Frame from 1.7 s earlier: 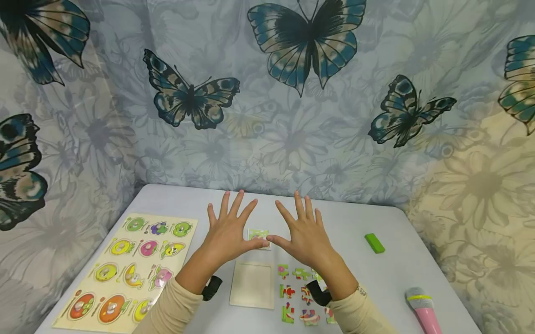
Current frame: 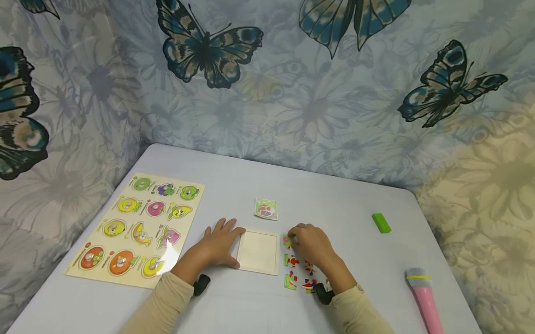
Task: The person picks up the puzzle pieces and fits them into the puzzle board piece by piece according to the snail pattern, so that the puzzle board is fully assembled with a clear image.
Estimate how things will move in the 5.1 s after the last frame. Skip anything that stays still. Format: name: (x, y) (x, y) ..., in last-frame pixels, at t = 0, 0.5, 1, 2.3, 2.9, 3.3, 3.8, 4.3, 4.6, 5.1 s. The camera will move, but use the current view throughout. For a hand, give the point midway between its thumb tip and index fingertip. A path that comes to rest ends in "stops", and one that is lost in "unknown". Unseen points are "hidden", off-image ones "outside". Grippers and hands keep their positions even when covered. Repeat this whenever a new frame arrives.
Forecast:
green corner puzzle piece with pink flower: (288, 241) (254, 239) stops
green edge puzzle piece: (308, 247) (308, 247) (308, 247) (308, 245) (306, 245) (284, 240) (263, 238) stops
right hand: (297, 242) (264, 240) (259, 239) (315, 249) (315, 248) (294, 243) (271, 241) (269, 242) (271, 244) (317, 246)

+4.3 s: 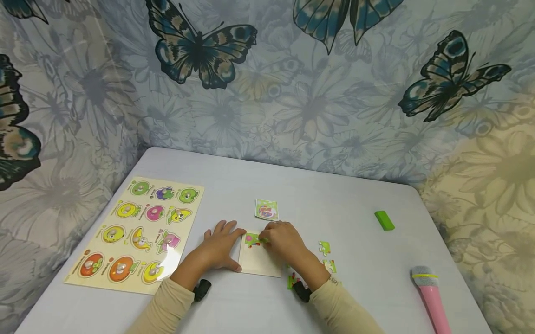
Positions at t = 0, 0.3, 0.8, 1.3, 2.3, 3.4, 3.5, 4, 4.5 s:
green corner puzzle piece with white spots: (324, 247) (324, 247) (326, 247) (327, 248) (275, 243) stops
green and red edge puzzle piece: (292, 263) (292, 263) (292, 263) (292, 263) (292, 263) (292, 263) (292, 263) (292, 262) (280, 257)
right hand: (269, 244) (271, 245) (318, 247) (334, 252) (284, 246) (287, 249) (291, 252) (300, 263) (286, 259)

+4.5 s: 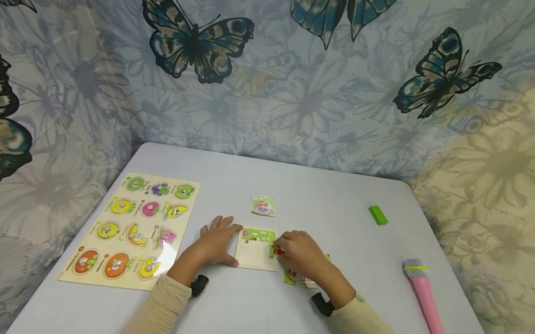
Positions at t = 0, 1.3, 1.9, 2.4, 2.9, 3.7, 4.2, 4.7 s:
green and red edge puzzle piece: (277, 251) (245, 245) stops
red and white centre puzzle piece: (311, 260) (311, 260) (311, 260) (310, 260) (310, 259) (290, 253) (259, 247) (258, 246)
right hand: (283, 254) (252, 247) (253, 247) (283, 248) (319, 261) (299, 256) (269, 249) (266, 249)

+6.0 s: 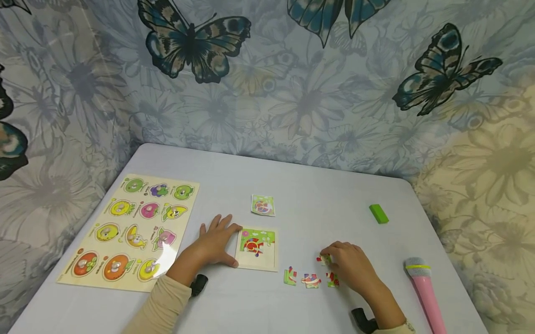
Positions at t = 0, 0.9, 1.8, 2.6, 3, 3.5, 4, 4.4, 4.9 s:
green, white and red edge puzzle piece: (324, 259) (283, 250) (269, 248) stops
light green corner puzzle piece with red tip: (289, 276) (289, 276) (289, 276) (290, 276) (290, 277) (273, 268) (247, 258) stops
right hand: (333, 263) (295, 254) (276, 253) (299, 279) (300, 281) (284, 269) (257, 260) stops

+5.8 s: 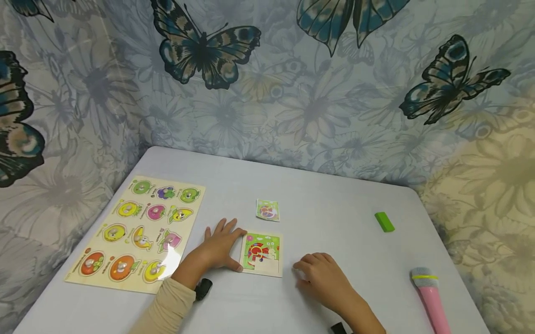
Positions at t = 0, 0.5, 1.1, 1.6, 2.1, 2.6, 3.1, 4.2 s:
purple and red striped puzzle piece: (316, 287) (314, 288) (287, 275) (261, 264) stops
green corner puzzle piece with red mushrooms: (337, 286) (337, 286) (337, 286) (337, 286) (337, 286) (337, 286) (336, 286) (274, 266)
right hand: (304, 279) (326, 293) (299, 280) (269, 269) (269, 266) (288, 268) (341, 290) (286, 269)

